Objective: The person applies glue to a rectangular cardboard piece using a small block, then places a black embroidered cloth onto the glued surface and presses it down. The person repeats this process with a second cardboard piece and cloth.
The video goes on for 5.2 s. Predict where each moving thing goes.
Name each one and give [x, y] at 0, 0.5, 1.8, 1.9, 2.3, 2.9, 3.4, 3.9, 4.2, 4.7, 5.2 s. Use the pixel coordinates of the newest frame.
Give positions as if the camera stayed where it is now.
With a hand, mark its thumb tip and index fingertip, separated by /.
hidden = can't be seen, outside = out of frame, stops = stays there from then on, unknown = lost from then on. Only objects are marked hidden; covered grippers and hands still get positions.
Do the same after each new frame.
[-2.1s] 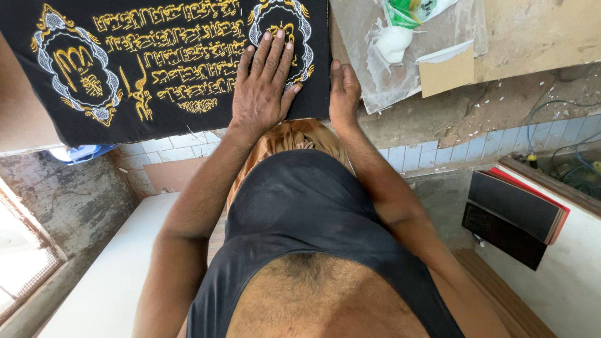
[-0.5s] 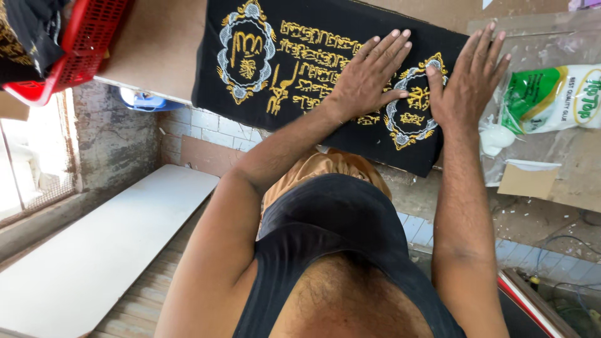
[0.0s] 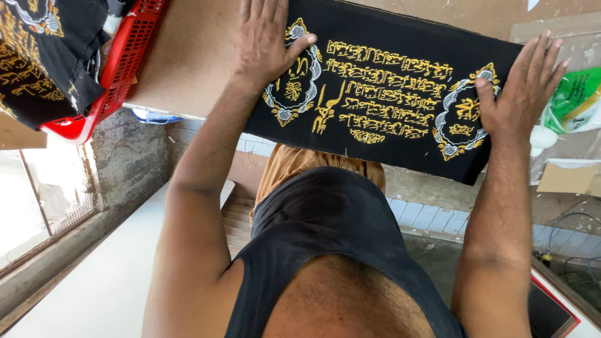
black embroidered cloth on board: [383, 92] [385, 84] [404, 88] [400, 89] [404, 91] [370, 101] [373, 103] outside outside outside outside
left hand: [318, 37]/outside [270, 135]/[244, 95] [322, 112]/[298, 72] [323, 114]/[295, 76] [344, 151]/[340, 109] [309, 144]/[265, 137] [326, 154]/[321, 146] outside outside outside outside
right hand: [482, 78]/[536, 40] [480, 68]/[538, 30] [475, 139]/[539, 136] [467, 139]/[529, 134] [431, 134]/[492, 118] [443, 168]/[465, 150] [446, 191]/[523, 182] [469, 167]/[546, 169] [473, 168]/[529, 171] [473, 161]/[505, 162] [549, 170]/[539, 172]

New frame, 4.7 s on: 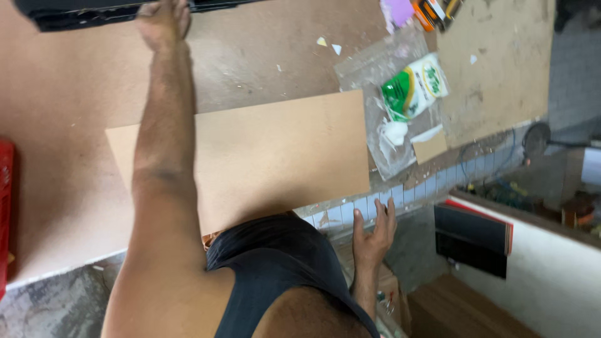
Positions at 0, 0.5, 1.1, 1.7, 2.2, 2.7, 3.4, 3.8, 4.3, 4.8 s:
black embroidered cloth on board: [117, 6] [195, 111] stops
rectangular brown cardboard piece: [244, 161] [244, 161] [244, 161] [244, 161] [265, 163] [296, 146] [309, 143] [305, 151] [284, 143] [286, 139]
small tan glue spreader card: [429, 145] [429, 145] [427, 158] [410, 156] [395, 194] [300, 231] [234, 223] [272, 234] [363, 233] [296, 235]
left hand: outside [291, 108]/[270, 109] [214, 171]/[192, 165] [202, 209]/[175, 208] [193, 189]/[180, 160] [221, 167]/[200, 140] [234, 143]/[210, 123] [233, 156]/[215, 131] [255, 205]/[252, 169] [256, 208]/[255, 156]
right hand: [357, 210]/[378, 200] [422, 160]/[419, 160] [435, 171]/[438, 160] [423, 169]/[419, 158] [401, 204]/[396, 193] [316, 237]/[308, 228] [244, 245]/[240, 234] [284, 241]/[278, 231] [364, 243]/[362, 233] [301, 244]/[299, 233]

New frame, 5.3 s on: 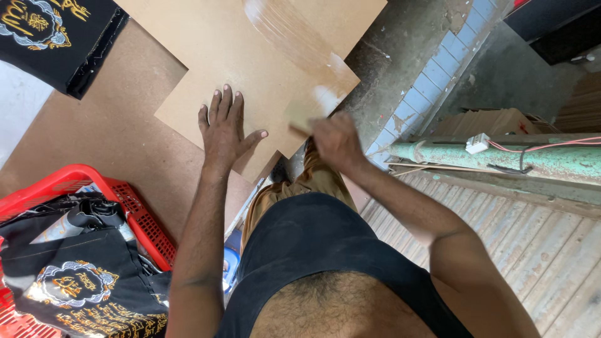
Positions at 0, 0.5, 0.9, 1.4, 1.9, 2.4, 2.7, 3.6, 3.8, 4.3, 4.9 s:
rectangular brown cardboard piece: [258, 61] [250, 56] [228, 66] [258, 111] [245, 124] [247, 121] [249, 113] [279, 66] [276, 64] [269, 56] [272, 54]
small tan glue spreader card: [305, 116] [285, 106] [352, 123] [388, 57] [351, 52] [332, 107] [347, 74] [274, 101] [257, 161] [243, 127] [236, 130]
left hand: [267, 136]/[236, 96] [246, 120]/[241, 100] [268, 150]/[257, 127] [250, 218]/[205, 203] [249, 230]/[230, 235] [246, 229]/[225, 235] [251, 221]/[234, 233] [208, 145]/[207, 149] [206, 145]/[206, 149] stops
right hand: [317, 126]/[314, 120] [296, 114]/[288, 109] [358, 131]/[351, 124] [400, 65]/[392, 56] [364, 53]/[354, 44] [344, 119]/[336, 111] [363, 93]/[359, 84] [293, 113]/[294, 113] [283, 157]/[278, 149] [265, 135]/[261, 127] [257, 136]/[251, 128]

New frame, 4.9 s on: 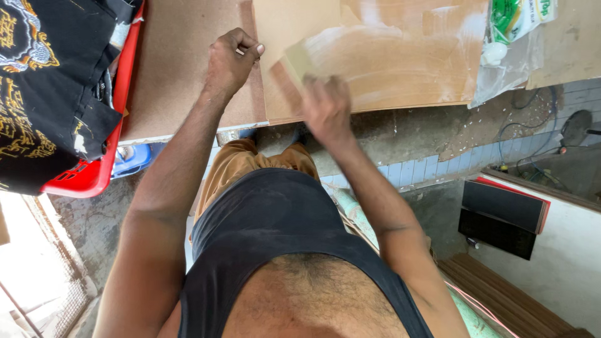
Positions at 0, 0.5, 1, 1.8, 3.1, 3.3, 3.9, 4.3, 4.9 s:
rectangular brown cardboard piece: [371, 49] [352, 68] [345, 73] [304, 51] [347, 78] [353, 77] [359, 87] [355, 82] [331, 81]
small tan glue spreader card: [302, 64] [303, 114] [325, 136] [464, 146] [361, 135] [366, 149] [370, 119] [376, 152] [443, 125]
left hand: [258, 47]/[253, 52] [254, 61]/[248, 61] [238, 64]/[231, 67] [239, 125]/[226, 112] [317, 125]/[312, 86] [321, 120]/[316, 84] [300, 104]/[319, 90] [300, 115]/[321, 97] [247, 159]/[210, 109]
right hand: [311, 85]/[314, 75] [316, 133]/[316, 121] [332, 154]/[333, 147] [464, 159]/[456, 152] [365, 152]/[362, 140] [376, 163]/[374, 154] [361, 142]/[364, 135] [381, 168]/[374, 163] [450, 138]/[447, 127]

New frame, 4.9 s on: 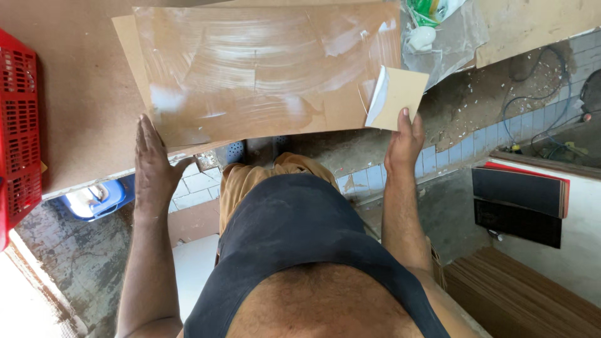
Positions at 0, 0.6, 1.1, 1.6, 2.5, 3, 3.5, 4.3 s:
rectangular brown cardboard piece: [270, 70] [248, 57] [246, 65] [244, 68] [262, 67] [272, 58] [249, 59] [244, 63]
small tan glue spreader card: [397, 99] [381, 78] [353, 85] [365, 15] [237, 107] [200, 41] [292, 72] [482, 51]
left hand: [197, 162]/[144, 115] [172, 143]/[159, 134] [169, 141]/[157, 139] [173, 144]/[160, 141] [169, 147]/[152, 143] [168, 149]/[150, 143] [171, 140]/[156, 131] [167, 149]/[152, 140]
right hand: [406, 111]/[404, 100] [389, 87]/[388, 79] [363, 104]/[363, 93] [366, 36]/[367, 27] [252, 119]/[252, 116] [204, 71]/[208, 65] [317, 88]/[316, 81] [381, 105]/[394, 86]

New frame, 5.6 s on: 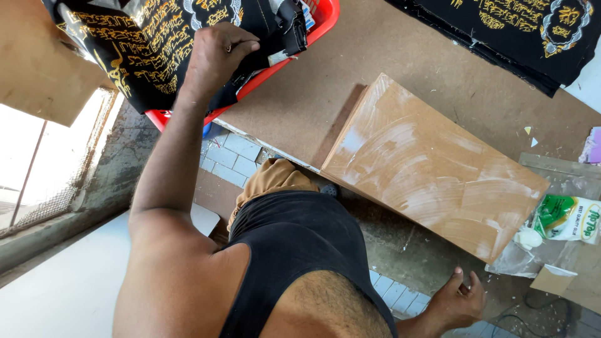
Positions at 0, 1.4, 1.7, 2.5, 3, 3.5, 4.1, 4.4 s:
black embroidered cloth: [160, 52] [236, 102] [261, 135] [415, 276] [441, 270] [467, 208] [471, 192] [470, 191]
left hand: [256, 45]/[255, 37] [318, 207]/[339, 179] [281, 138]/[302, 62] [311, 240]/[310, 227] [346, 198]/[348, 192] [404, 110]/[403, 108] [419, 95]/[423, 90] [413, 92]/[415, 89]
right hand: [457, 273]/[467, 277] [370, 100]/[378, 91] [394, 178]/[402, 173] [479, 333]/[488, 331] [526, 322]/[530, 322] [582, 248]/[578, 248] [579, 212]/[582, 212] [585, 216]/[584, 216]

